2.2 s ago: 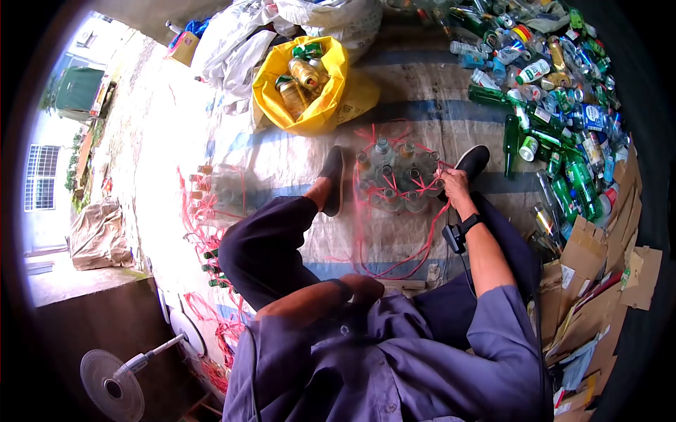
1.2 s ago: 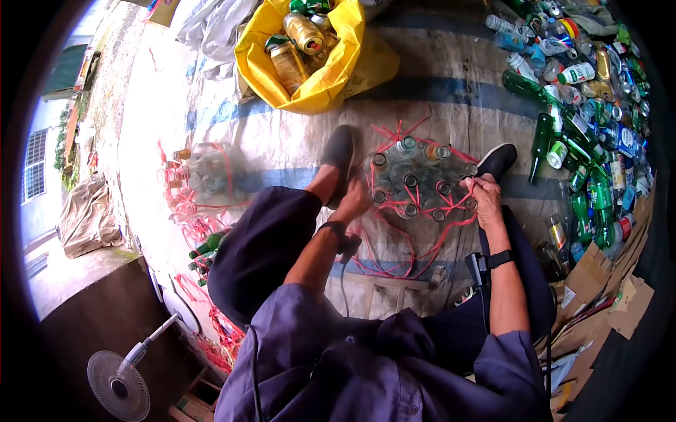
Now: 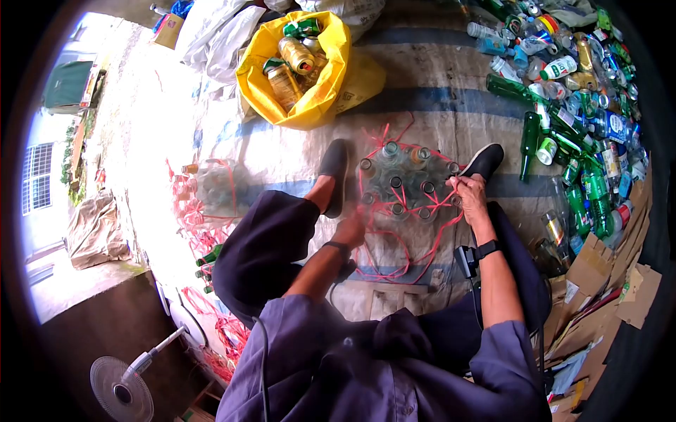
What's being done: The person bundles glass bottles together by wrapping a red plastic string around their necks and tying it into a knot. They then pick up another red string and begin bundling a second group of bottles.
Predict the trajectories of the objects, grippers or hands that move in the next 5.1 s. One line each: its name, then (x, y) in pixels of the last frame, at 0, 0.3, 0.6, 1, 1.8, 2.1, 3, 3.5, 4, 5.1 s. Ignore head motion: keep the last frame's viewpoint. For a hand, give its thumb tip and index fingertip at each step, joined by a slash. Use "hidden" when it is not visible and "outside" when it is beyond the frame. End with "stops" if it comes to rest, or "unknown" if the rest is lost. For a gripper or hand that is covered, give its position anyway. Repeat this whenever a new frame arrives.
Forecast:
red plastic string: (433, 234) (436, 232) (437, 234) (399, 222) (356, 233) (348, 237) (385, 276) (433, 253) (432, 255) (453, 231)
left hand: (359, 227)/(360, 216) (353, 214)/(349, 206) (349, 189)/(338, 192) (286, 163)/(279, 166) (204, 289)/(212, 280) (215, 354)/(227, 342) outside (398, 302)/(404, 285) (258, 332)/(259, 317) (438, 210)/(442, 196)
right hand: (453, 176)/(446, 181) (453, 176)/(447, 185) (453, 176)/(448, 184) (452, 175)/(448, 182) (455, 171)/(453, 176) (455, 172)/(453, 174) (457, 173)/(453, 175) (453, 177)/(450, 177) (452, 177)/(446, 173) (464, 184)/(459, 188)

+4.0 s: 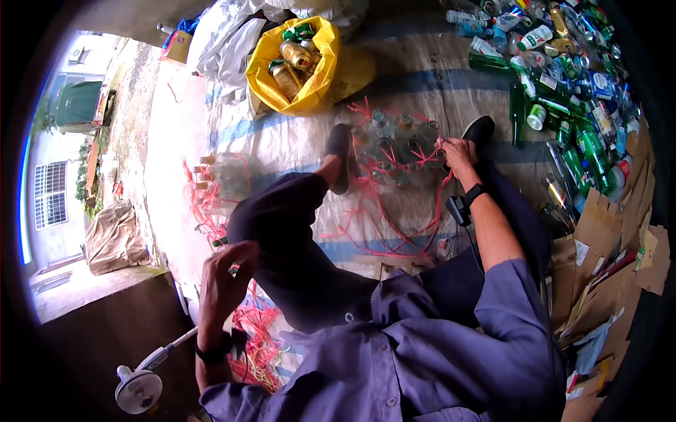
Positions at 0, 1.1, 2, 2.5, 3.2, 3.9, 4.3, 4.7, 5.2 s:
red plastic string: (431, 216) (443, 185) (443, 182) (438, 172) (438, 151) (430, 151) (434, 148) (437, 147) (437, 153)
left hand: (257, 257)/(259, 242) (423, 161)/(425, 148) (424, 158)/(432, 143) (425, 155)/(433, 150) (436, 142)/(430, 137) (409, 133)/(405, 134) (407, 139)/(405, 140) (423, 166)/(412, 135) (419, 170)/(406, 136)
right hand: (439, 140)/(435, 139) (448, 141)/(445, 146) (441, 136)/(442, 139) (444, 143)/(441, 141) (432, 139)/(437, 143) (433, 136)/(441, 143) (443, 139)/(450, 147) (444, 140)/(454, 154) (443, 155)/(448, 166)

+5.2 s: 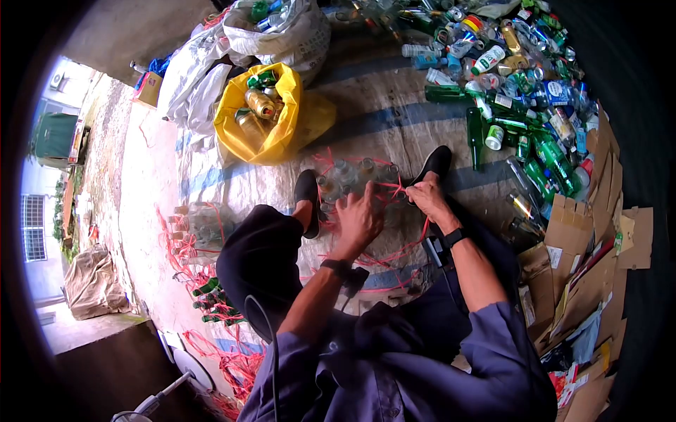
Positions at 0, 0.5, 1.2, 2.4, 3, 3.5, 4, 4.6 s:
bundle of clear glass bottles: (359, 190) (349, 211) (346, 221) (351, 217) (345, 215) (344, 213) stops
red plastic string: (399, 190) (378, 238) (381, 243) (385, 241) (379, 232) (381, 218) stops
left hand: (382, 210)/(368, 179) (339, 236)/(357, 213) (375, 246)/(359, 217) (372, 233)/(357, 212) (367, 232)/(356, 214) (367, 232)/(357, 214) (375, 231)/(375, 215) (377, 218)/(369, 217)
right hand: (405, 191)/(411, 201) (381, 238)/(389, 243) (381, 245)/(388, 248) (391, 238)/(398, 238) (388, 223)/(392, 224) (382, 204)/(387, 206) (377, 211)/(382, 209) (374, 213)/(383, 211)

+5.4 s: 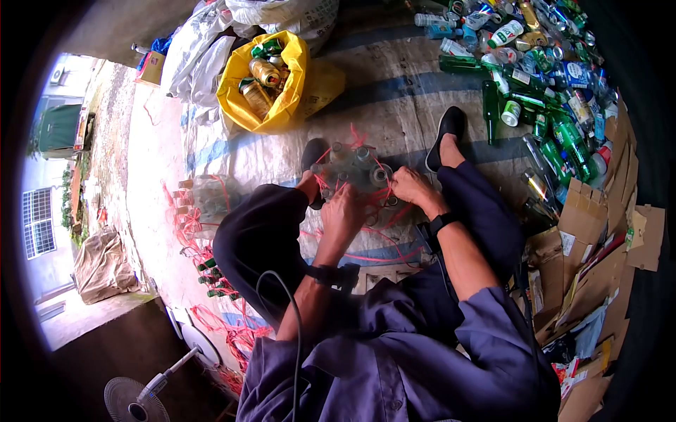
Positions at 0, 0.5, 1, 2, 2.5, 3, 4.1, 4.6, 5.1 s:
bundle of clear glass bottles: (357, 183) (357, 183) (360, 185) (364, 183) (356, 180) (351, 179) (344, 180) stops
red plastic string: (384, 195) (386, 191) (389, 191) (400, 189) (400, 185) (400, 180) (379, 177) (380, 168) (385, 167)
left hand: (359, 195)/(354, 193) (358, 193)/(354, 192) (357, 195)/(356, 190) (385, 219)/(399, 189) (388, 217)/(391, 190) (381, 212)/(386, 192) (379, 208)/(385, 189) stops
right hand: (389, 179)/(396, 181) (396, 177)/(405, 180) (397, 171)/(406, 180) (399, 172)/(410, 178) (404, 169)/(412, 172) (402, 164)/(414, 166) (374, 154)/(378, 152) (378, 153)/(385, 152) (391, 153)/(394, 153)

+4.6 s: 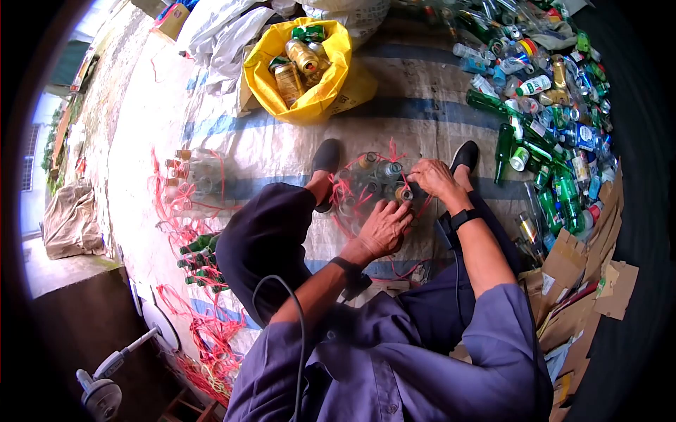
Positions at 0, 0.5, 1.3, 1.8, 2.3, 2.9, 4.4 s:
bundle of clear glass bottles: (374, 191) (373, 189) (376, 189) (378, 190) (380, 191) (392, 196) (388, 199)
left hand: (403, 227)/(411, 213) (402, 227)/(411, 212) (402, 215)/(402, 198) (398, 212)/(400, 200) (405, 206)/(398, 199) (398, 192)/(393, 187) (370, 184)/(362, 187)
right hand: (410, 173)/(416, 173) (419, 175)/(422, 176) (396, 176)/(412, 177) (393, 179)/(411, 179) (399, 174)/(405, 181) (420, 172)/(423, 186) (414, 184)/(418, 198)

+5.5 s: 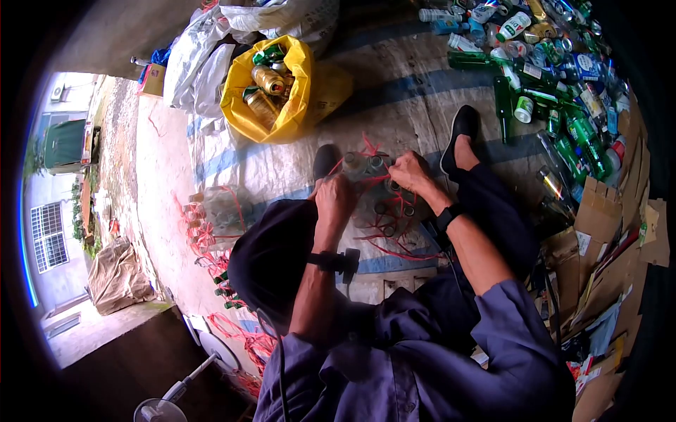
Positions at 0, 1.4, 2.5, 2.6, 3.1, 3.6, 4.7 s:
red plastic string: (378, 181) (400, 176) (391, 182) (390, 183) (391, 186) (400, 203) (389, 221)
left hand: (351, 180)/(347, 185) (398, 202)/(395, 170) (370, 219)/(342, 188) (365, 225)/(331, 200) (370, 223)/(348, 206) (349, 191)/(342, 184) (339, 206)/(340, 203)
right hand: (393, 166)/(398, 168) (405, 163)/(408, 167) (403, 173)/(413, 175) (402, 176)/(413, 178) (403, 179)/(412, 181) (405, 201)/(416, 206) (397, 216)/(400, 222)

